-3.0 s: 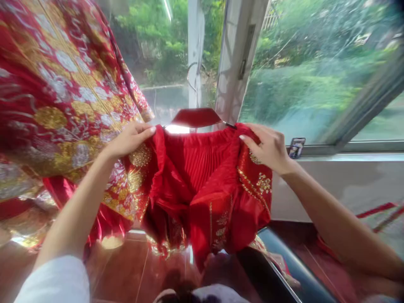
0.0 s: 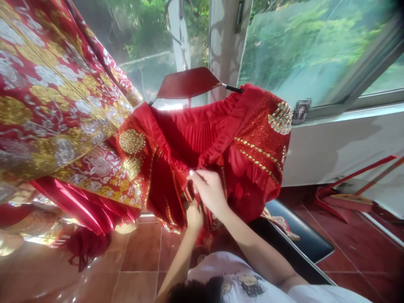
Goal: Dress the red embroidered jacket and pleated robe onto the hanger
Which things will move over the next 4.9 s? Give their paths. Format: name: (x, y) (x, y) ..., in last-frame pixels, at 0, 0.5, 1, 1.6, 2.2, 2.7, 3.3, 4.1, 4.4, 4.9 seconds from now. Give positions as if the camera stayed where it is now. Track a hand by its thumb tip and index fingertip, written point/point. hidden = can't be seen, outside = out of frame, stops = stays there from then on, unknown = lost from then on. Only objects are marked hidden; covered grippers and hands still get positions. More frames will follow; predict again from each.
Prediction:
red pleated skirt with drawstring: (205, 164) (207, 161) (206, 163) (206, 160) (206, 162) (205, 162) (204, 160) (202, 176) (203, 184) (203, 179)
left hand: (197, 204)/(202, 203) (190, 204)/(193, 201) (186, 189)/(193, 198) (201, 205)/(211, 221) (193, 194)/(194, 192) (194, 186)/(186, 186) (144, 215)/(147, 211) (187, 187)/(181, 198) (103, 145)/(100, 154) (121, 145)/(117, 151)
right hand: (191, 171)/(191, 184) (201, 192)/(201, 204) (201, 200)/(203, 205) (200, 196)/(201, 205) (198, 202)/(196, 206) (197, 201)/(195, 205) (198, 202)/(196, 206) (216, 186)/(213, 184) (284, 137)/(286, 136) (259, 130)/(254, 130)

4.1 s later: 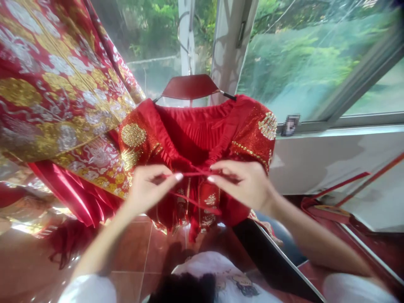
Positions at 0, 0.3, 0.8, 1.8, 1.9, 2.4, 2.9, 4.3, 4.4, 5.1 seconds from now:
red pleated skirt with drawstring: (197, 168) (198, 173) (197, 173) (199, 180) (200, 182) (199, 181) (197, 181) (200, 179) (199, 180) (197, 177)
left hand: (183, 176)/(177, 187) (113, 130)/(108, 139) (125, 135)/(120, 141) (189, 131)/(179, 126) (175, 121)/(161, 119) (163, 123)/(160, 126) (197, 120)/(196, 125) (178, 125)/(177, 126) (178, 124)/(181, 120) (156, 108)/(156, 112)
right hand: (208, 177)/(206, 177) (268, 139)/(270, 138) (250, 133)/(245, 134) (209, 121)/(209, 123) (224, 113)/(222, 113) (224, 140)/(217, 133) (202, 120)/(190, 89) (218, 128)/(212, 131) (206, 124)/(205, 127) (192, 130)/(194, 135)

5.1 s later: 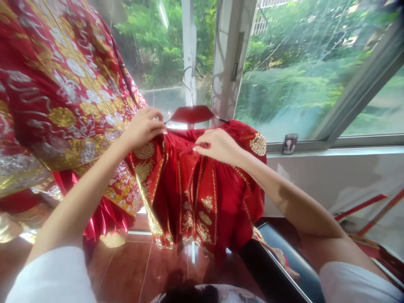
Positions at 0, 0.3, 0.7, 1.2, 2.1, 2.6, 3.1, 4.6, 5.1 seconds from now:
red pleated skirt with drawstring: (199, 189) (199, 187) (197, 185) (200, 183) (198, 183) (197, 178) (198, 181) (203, 182) (201, 178)
left hand: (165, 129)/(165, 132) (168, 137)/(173, 125) (159, 128)/(160, 128) (161, 125)/(159, 129) (158, 122)/(156, 130) (157, 122)/(158, 127) (173, 132)/(174, 136) (209, 145)/(202, 153) (213, 142)/(207, 151)
right hand: (195, 147)/(196, 151) (196, 149)/(195, 152) (183, 145)/(191, 154) (182, 132)/(184, 139) (177, 131)/(176, 138) (194, 131)/(189, 138) (213, 126)/(215, 133) unknown

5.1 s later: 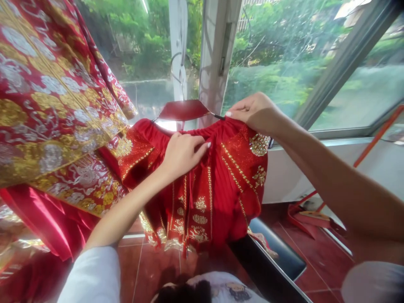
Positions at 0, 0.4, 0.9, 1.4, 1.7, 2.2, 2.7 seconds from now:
left hand: (208, 143)/(201, 153) (205, 143)/(198, 153) (208, 145)/(201, 154) (149, 124)/(144, 130) (161, 129)/(152, 135) (134, 152)/(116, 140) (145, 180)/(149, 179)
right hand: (229, 114)/(228, 121) (223, 113)/(225, 119) (223, 112)/(232, 120) (215, 122)/(218, 117) (200, 129)/(209, 128) (234, 138)/(243, 123) (235, 171)/(236, 153)

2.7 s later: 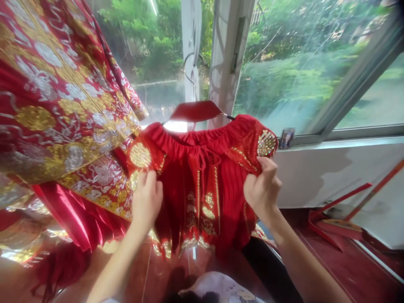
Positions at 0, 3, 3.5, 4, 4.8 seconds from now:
red pleated skirt with drawstring: (202, 185) (217, 193) stops
red jacket with gold embroidery: (262, 234) (181, 265) outside (57, 263) (138, 147)
right hand: (249, 171)/(250, 153) (233, 189)/(234, 187) outside/(101, 269) (81, 161)/(82, 167) (155, 105)/(153, 106)

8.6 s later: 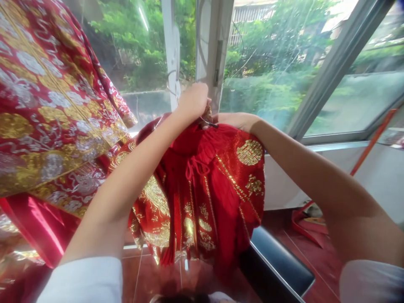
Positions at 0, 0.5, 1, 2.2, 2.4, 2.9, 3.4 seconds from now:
red jacket with gold embroidery: (151, 198) (148, 193) (148, 197) (171, 186) (203, 189) (193, 179) (192, 182)
left hand: (203, 103)/(203, 107) (203, 102)/(205, 105) (204, 105)/(207, 104) (220, 187)/(218, 182) (172, 134)/(180, 141) (154, 111)/(143, 128) (138, 149)/(129, 144)
right hand: (207, 133)/(211, 129) (219, 113)/(218, 112) (222, 120)/(224, 126) (223, 184)/(217, 174) (215, 144)/(211, 137) (208, 114)/(224, 122) (220, 141)/(224, 134)

